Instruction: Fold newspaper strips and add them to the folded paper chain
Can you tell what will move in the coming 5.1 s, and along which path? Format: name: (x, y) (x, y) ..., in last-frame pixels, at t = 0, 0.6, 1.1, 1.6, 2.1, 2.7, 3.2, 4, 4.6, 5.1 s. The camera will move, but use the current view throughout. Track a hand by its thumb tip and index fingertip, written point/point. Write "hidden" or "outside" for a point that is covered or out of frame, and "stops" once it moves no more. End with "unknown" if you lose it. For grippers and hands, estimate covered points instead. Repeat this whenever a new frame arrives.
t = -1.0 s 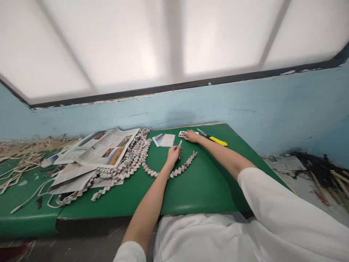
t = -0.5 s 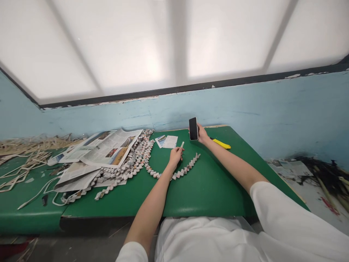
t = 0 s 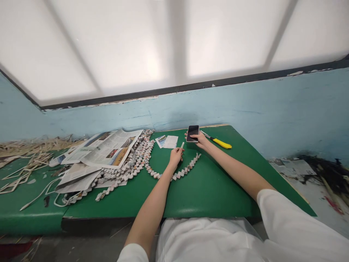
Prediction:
folded newspaper strip: (182, 146) (182, 145) (182, 146) (182, 145) (182, 146) (183, 146) (183, 145) (182, 146) (182, 146) (190, 148)
left hand: (184, 146)/(184, 151) (184, 146)/(184, 151) (184, 146)/(184, 151) (184, 146)/(184, 151) (184, 146)/(184, 151) (184, 146)/(184, 151) (184, 146)/(184, 151) (184, 147)/(184, 152) (184, 147)/(184, 151) (192, 148)/(191, 153)
right hand: (190, 134)/(192, 129) (196, 126)/(188, 127) (197, 126)/(189, 127) (191, 137)/(187, 129) (191, 134)/(187, 128) (194, 128)/(186, 129) (196, 128)/(188, 129) (191, 128)/(188, 125) (189, 141)/(189, 132) (192, 145)/(190, 149)

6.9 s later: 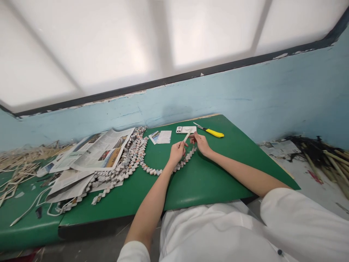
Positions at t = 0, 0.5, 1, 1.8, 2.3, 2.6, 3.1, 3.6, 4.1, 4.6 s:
folded newspaper strip: (187, 137) (176, 137) (176, 135) (192, 138) (195, 138) (192, 142) (188, 146) (188, 147) (189, 143) (188, 144)
left hand: (184, 140)/(186, 147) (176, 139)/(179, 144) (175, 139)/(179, 144) (188, 143)/(190, 149) stops
right hand: (195, 132)/(188, 138) (193, 132)/(187, 128) (195, 127)/(188, 124) (190, 137)/(187, 143) (192, 139)/(188, 140) (192, 140)/(188, 135) (192, 145)/(183, 141) (192, 146)/(182, 142) (190, 142)/(186, 141) (190, 141)/(188, 145)

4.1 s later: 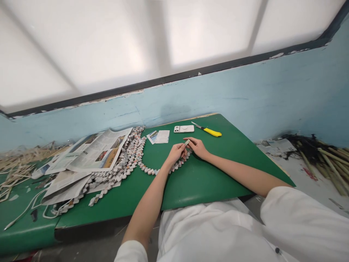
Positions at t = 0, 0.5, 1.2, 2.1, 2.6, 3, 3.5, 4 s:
folded newspaper strip: (187, 143) (186, 143) (182, 145) (182, 145) (182, 145) (182, 145) (179, 144) (179, 144)
left hand: (188, 143)/(189, 149) (187, 143)/(188, 149) (181, 139)/(181, 145) (180, 140)/(181, 146) (180, 140)/(181, 146) (180, 140)/(181, 146) (175, 140)/(176, 145) (175, 140)/(177, 145)
right hand: (188, 141)/(184, 140) (188, 140)/(186, 145) (185, 145)/(186, 150) (184, 146)/(188, 153) (184, 146)/(188, 154) (185, 145)/(188, 152) (184, 135)/(182, 134) (181, 133)/(179, 128)

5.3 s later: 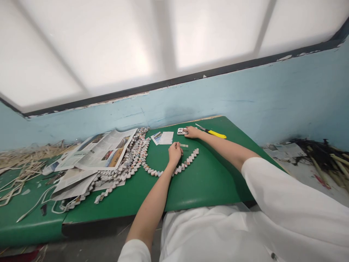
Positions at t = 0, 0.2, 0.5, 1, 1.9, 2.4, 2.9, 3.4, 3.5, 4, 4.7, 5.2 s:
left hand: (179, 142)/(181, 146) (179, 142)/(180, 147) (179, 141)/(181, 146) (185, 143)/(185, 148) (183, 142)/(184, 146) (183, 142)/(183, 147) (183, 141)/(183, 146) (185, 143)/(184, 146) (184, 142)/(183, 145) (185, 142)/(184, 145) (187, 144)/(186, 147) (188, 143)/(188, 147)
right hand: (185, 135)/(183, 131) (183, 134)/(180, 130) (180, 142)/(178, 143) (185, 145)/(185, 145) (189, 141)/(188, 142) (187, 144)/(186, 146) (185, 146)/(187, 147) (185, 146)/(187, 147) (185, 145)/(186, 145) (185, 147)/(186, 151) (187, 141)/(188, 146) (187, 143)/(182, 140)

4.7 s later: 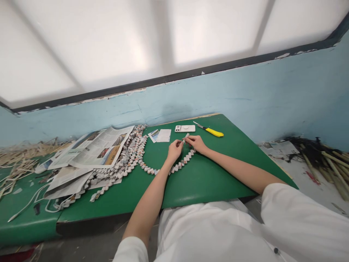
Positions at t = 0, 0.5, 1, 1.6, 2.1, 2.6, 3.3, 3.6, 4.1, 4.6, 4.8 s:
folded newspaper strip: (185, 138) (184, 142) (183, 143) (183, 143) (184, 142) (184, 141) (183, 142) (184, 141) (182, 144) stops
right hand: (185, 138)/(186, 144) (185, 141)/(179, 138) (184, 140)/(179, 140) (184, 140)/(180, 140) (184, 139)/(183, 142) (185, 139)/(187, 144) (184, 140)/(185, 143) (184, 141)/(186, 143) (184, 145)/(183, 145) stops

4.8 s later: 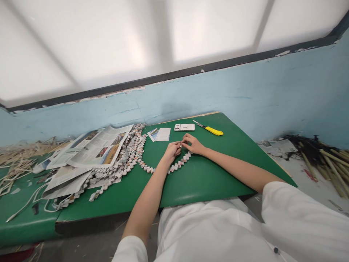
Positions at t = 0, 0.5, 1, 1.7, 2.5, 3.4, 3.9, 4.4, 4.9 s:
folded newspaper strip: (180, 144) (181, 142) (183, 141) (183, 141) (181, 143) (193, 133) (194, 134) (188, 134) (186, 139)
left hand: (183, 142)/(185, 142) (183, 140)/(182, 142) (183, 139)/(183, 142) (183, 140)/(181, 144) (180, 144)/(180, 148) (194, 150)/(189, 142) (185, 148)/(182, 145) (179, 137)/(180, 136) (179, 136)/(177, 135)
right hand: (182, 144)/(182, 145) (181, 142)/(182, 143) (182, 140)/(184, 142) (182, 142)/(184, 142) (180, 145)/(186, 148) (190, 131)/(190, 134) (189, 132)/(191, 136) (186, 135)/(185, 134) (184, 138)/(186, 139)

